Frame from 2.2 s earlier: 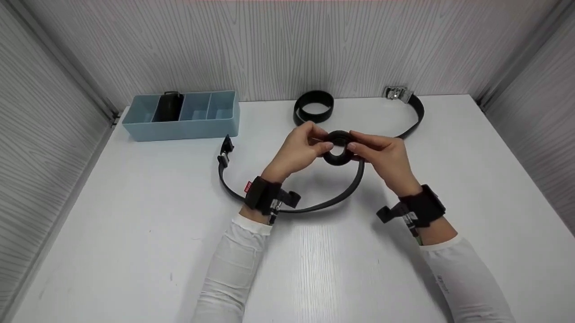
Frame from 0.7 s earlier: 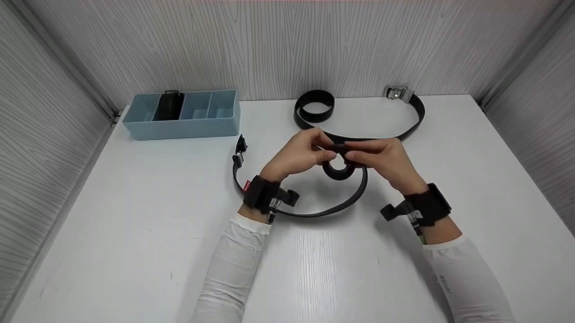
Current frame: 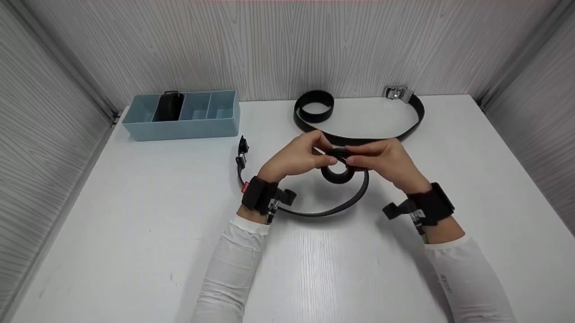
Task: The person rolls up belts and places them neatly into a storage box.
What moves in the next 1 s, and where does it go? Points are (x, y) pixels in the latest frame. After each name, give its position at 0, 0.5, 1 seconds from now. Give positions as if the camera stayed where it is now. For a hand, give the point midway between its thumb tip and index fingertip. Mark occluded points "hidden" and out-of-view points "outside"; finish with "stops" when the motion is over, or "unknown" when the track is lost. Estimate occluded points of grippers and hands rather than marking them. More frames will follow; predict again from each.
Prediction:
black belt with dark buckle: (340, 179) (339, 163) (340, 181)
left hand: (329, 151) (328, 137) (329, 153)
right hand: (344, 149) (347, 136) (344, 149)

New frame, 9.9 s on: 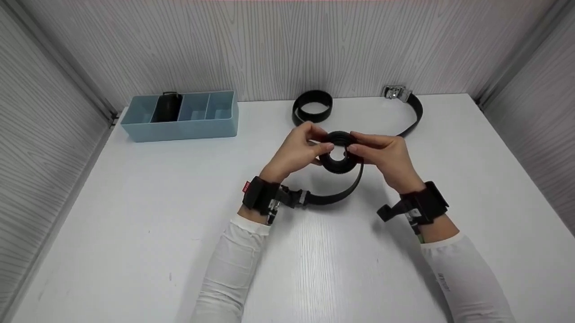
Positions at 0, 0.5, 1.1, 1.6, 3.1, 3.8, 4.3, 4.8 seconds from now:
black belt with dark buckle: (339, 168) (340, 175) (340, 183) (339, 170) (339, 171) (340, 179) stops
left hand: (326, 137) (329, 144) (331, 151) (327, 139) (329, 142) (330, 149) (330, 150) (327, 146)
right hand: (347, 137) (344, 141) (343, 148) (347, 138) (346, 139) (346, 144) stops

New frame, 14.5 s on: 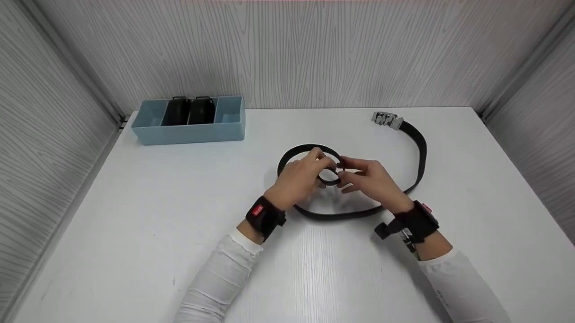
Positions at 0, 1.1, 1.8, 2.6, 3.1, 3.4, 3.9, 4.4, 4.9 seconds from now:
black belt with silver buckle: (332, 216) (327, 235) (348, 239) (350, 237) (354, 233) (354, 234) (355, 233) (355, 234) (356, 229)
left hand: (328, 173) (320, 156) (320, 159) (320, 166) (318, 161) (319, 168) (321, 160) (321, 170) (320, 159)
right hand: (335, 161) (340, 160) (338, 150) (331, 165) (335, 158) (328, 166) (337, 155) (330, 167) (337, 154)

